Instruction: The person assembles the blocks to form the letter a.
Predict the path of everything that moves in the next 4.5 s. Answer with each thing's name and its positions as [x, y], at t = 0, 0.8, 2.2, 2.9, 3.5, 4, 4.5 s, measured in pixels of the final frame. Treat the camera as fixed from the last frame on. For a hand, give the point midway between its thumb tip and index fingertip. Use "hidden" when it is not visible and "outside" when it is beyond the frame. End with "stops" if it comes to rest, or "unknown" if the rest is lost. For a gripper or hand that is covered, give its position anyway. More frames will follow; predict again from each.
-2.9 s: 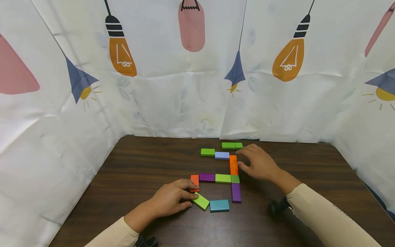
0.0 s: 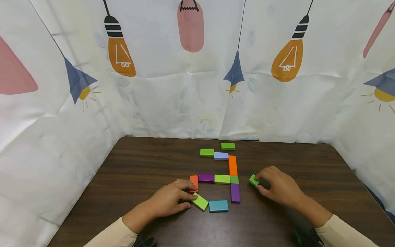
small square green block: [254, 180] [241, 202] [235, 209] stops
right hand: [252, 186] [240, 210] [232, 218] [235, 210] [237, 173] [233, 156] [229, 152]

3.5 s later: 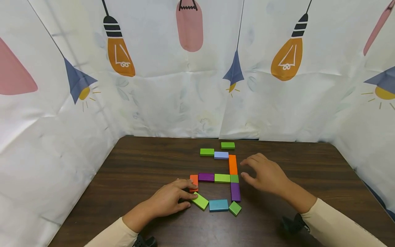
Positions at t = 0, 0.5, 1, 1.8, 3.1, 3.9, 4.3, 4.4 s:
rectangular green block: [228, 145] [228, 145] [228, 145] [231, 145] [256, 157] [256, 173] [256, 180] [257, 182]
right hand: [237, 172] [233, 156] [229, 151] [233, 150] [255, 160] [255, 179] [255, 187] [255, 189]

